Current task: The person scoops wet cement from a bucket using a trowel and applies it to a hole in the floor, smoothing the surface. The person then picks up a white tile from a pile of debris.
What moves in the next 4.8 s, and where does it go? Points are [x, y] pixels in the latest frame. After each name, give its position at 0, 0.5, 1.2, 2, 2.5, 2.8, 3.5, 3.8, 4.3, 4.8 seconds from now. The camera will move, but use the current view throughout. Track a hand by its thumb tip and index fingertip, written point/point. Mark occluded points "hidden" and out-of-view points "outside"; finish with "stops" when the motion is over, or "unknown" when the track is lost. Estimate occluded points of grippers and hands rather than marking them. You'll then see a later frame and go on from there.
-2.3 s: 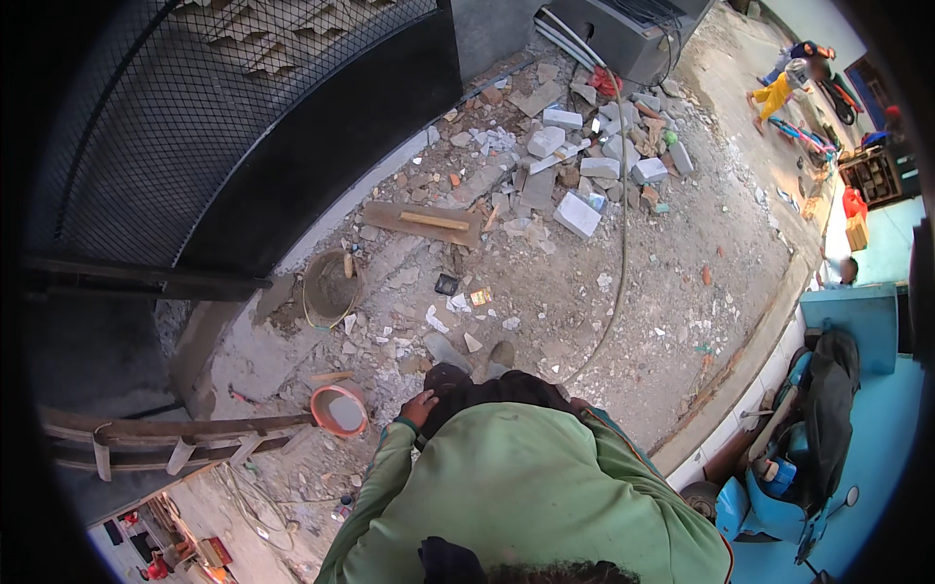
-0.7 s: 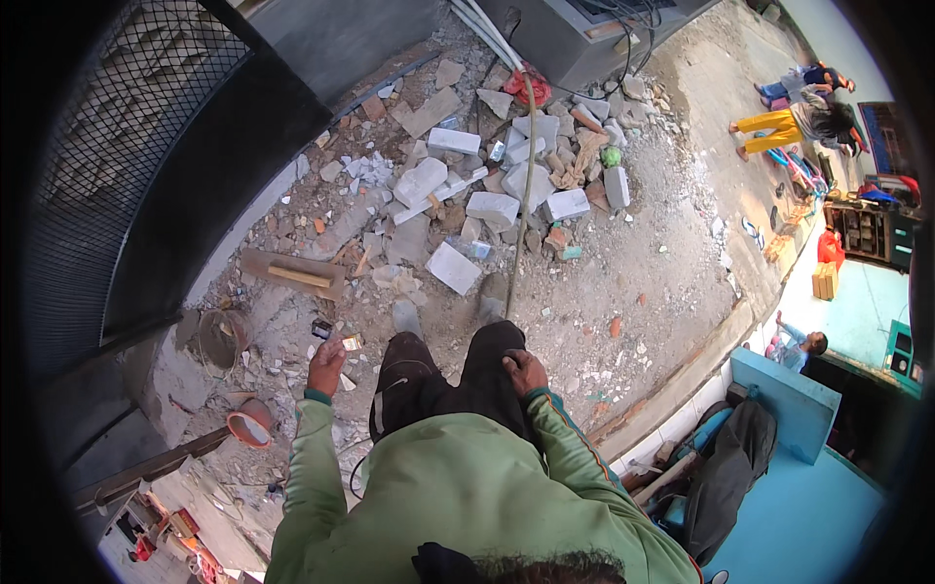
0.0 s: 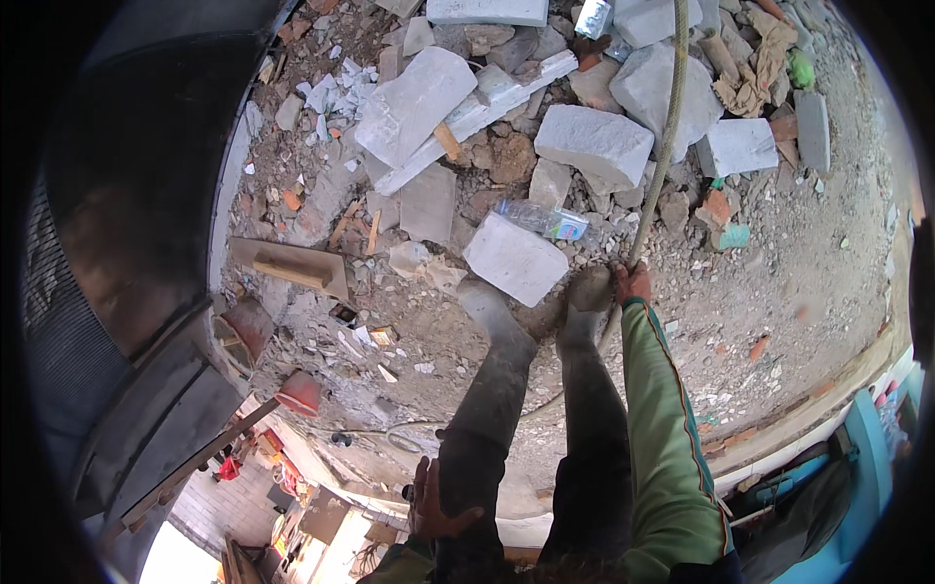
long yellowish hose: [650, 212] [883, 219] outside stops
folded black cable: [497, 4] [497, 4] [497, 4] outside outside outside outside [688, 163] [777, 67] [724, 37]
shiny metal channel offcut: [593, 18] [593, 18] [593, 18] [593, 18] [603, 39] [614, 35] [658, 59] [743, 236] [795, 49] [755, 17]
chipped white block: [415, 105] [415, 105] [415, 105] [415, 105] [414, 110] [408, 116] [407, 121] [414, 124] [393, 132] [393, 136]
left hand: [482, 515]/[432, 463] [465, 550]/[436, 506] [436, 524]/[431, 493] [425, 308]/[399, 262] [398, 131]/[361, 102] [398, 143]/[371, 118] [388, 144]/[364, 122] [391, 148]/[367, 123] [390, 146]/[356, 120] [401, 139]/[360, 114]
right hand: [621, 268]/[635, 265] [874, 249]/[881, 249] [649, 299]/[643, 287] outside outside [605, 19]/[601, 11] [666, 50]/[671, 37] [784, 237]/[788, 227] [838, 96]/[840, 88] [825, 137]/[825, 143]

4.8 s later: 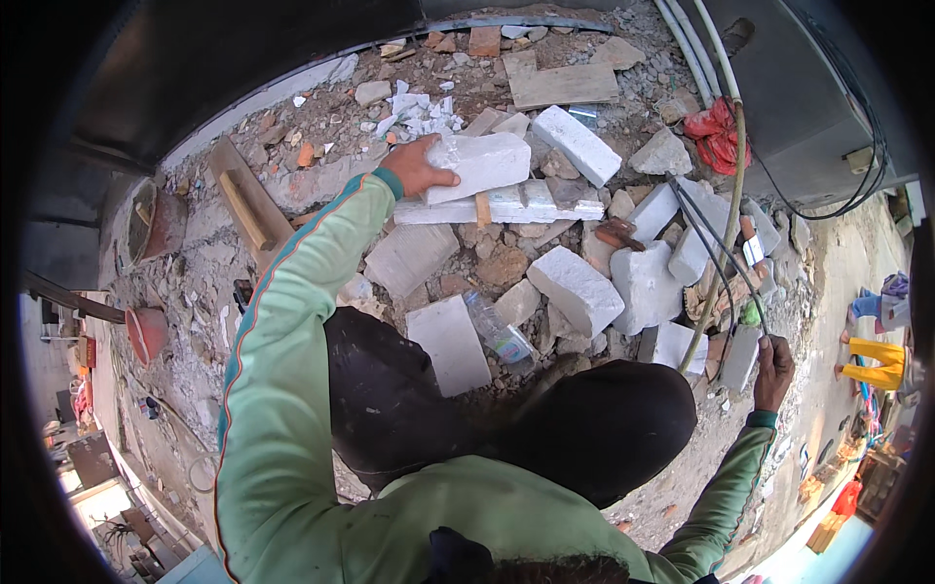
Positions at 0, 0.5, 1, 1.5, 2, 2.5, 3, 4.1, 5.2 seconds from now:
folded black cable: [720, 255] [560, 201] hidden hidden hidden [555, 212] hidden [265, 176] [191, 356]
chipped white block: [476, 165] [329, 280] [168, 346] stops
long white strip with wooden crosspieces: [501, 206] [501, 206] [475, 199] [469, 202] [449, 196] [240, 315] [190, 343] stops
grey ribbed tile piece: [411, 257] [411, 257] [411, 257] [427, 257] [415, 263] [291, 360] [212, 384] stops
thin white wire: hidden hidden hidden hidden hidden [495, 162] [495, 162] [326, 223] [124, 375]
left hand: [453, 180]/[435, 139] [301, 315]/[309, 303] [268, 314]/[249, 305] [424, 242]/[400, 204] [415, 236]/[398, 219] [250, 360]/[259, 346] [299, 410]/[286, 407] [360, 259]/[336, 182] [136, 376]/[142, 372]
right hand: [766, 341]/[762, 348] [635, 251]/[643, 248] [524, 231]/[490, 165] [512, 234]/[479, 177] [503, 232]/[474, 170] [270, 323]/[228, 284] [543, 172]/[558, 147] [249, 209]/[247, 196] [607, 161]/[612, 127]

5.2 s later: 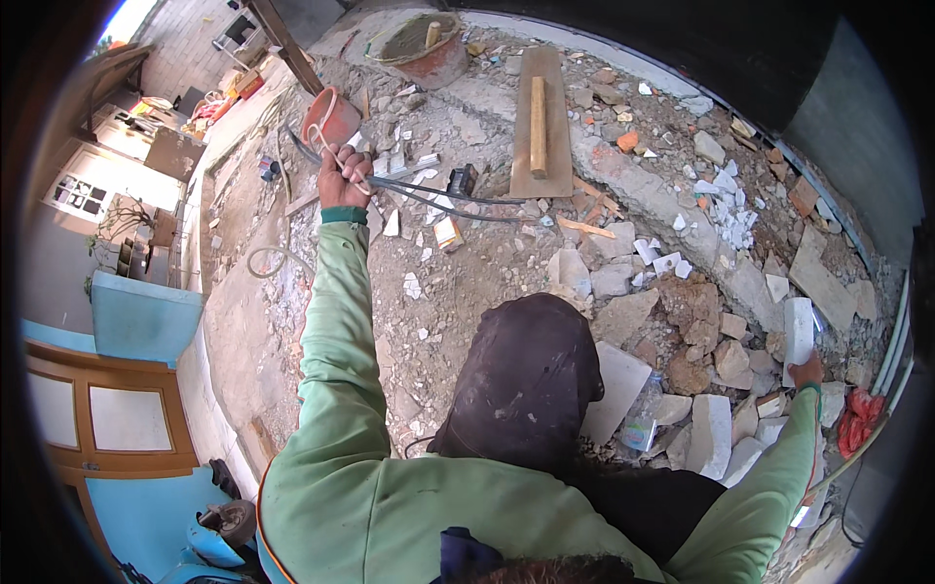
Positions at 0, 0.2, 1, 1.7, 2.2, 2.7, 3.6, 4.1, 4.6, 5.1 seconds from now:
folded black cable: [409, 191] [406, 198] [372, 222] [372, 222] [372, 222] [372, 222] hidden hidden hidden hidden
thin white wire: [326, 139] [329, 159] hidden hidden hidden hidden hidden hidden hidden hidden
narrow white rectangular block: [798, 337] [795, 336] [781, 355] [708, 413] [697, 416] [680, 412] [522, 178] stops
wide flat white block: [615, 390] [615, 390] [615, 390] [608, 395] [619, 384] [636, 383] [498, 270] stops
rough white tapered block: [710, 435] [710, 435] [710, 435] [710, 435] [710, 435] [677, 459] [559, 166] stops
beige L-shaped tile: [821, 282] [821, 282] [821, 282] [821, 282] [821, 282] [821, 282] [821, 282] [822, 291] [784, 196] [607, 232]
bluish ribbed metal plate: [820, 325] [820, 325] [820, 325] [820, 325] [820, 325] [820, 325] [820, 325] [820, 325] [820, 325] [832, 308]
left hand: [322, 148]/[333, 150] [320, 165]/[329, 171] [514, 255]/[520, 240] [606, 394]/[634, 364] [611, 393]/[651, 346] [638, 383]/[662, 334] [278, 245]/[256, 249] [434, 349]/[427, 335] [689, 369]/[732, 267] [641, 416]/[696, 382]
right hand: [795, 367]/[818, 346] [788, 366]/[812, 347] [781, 391]/[790, 370] [706, 432]/[738, 411] [692, 434]/[724, 420] [689, 426]/[708, 405] [683, 252]/[688, 229] [838, 317]/[837, 335] [774, 214]/[754, 196] [814, 311]/[827, 326]

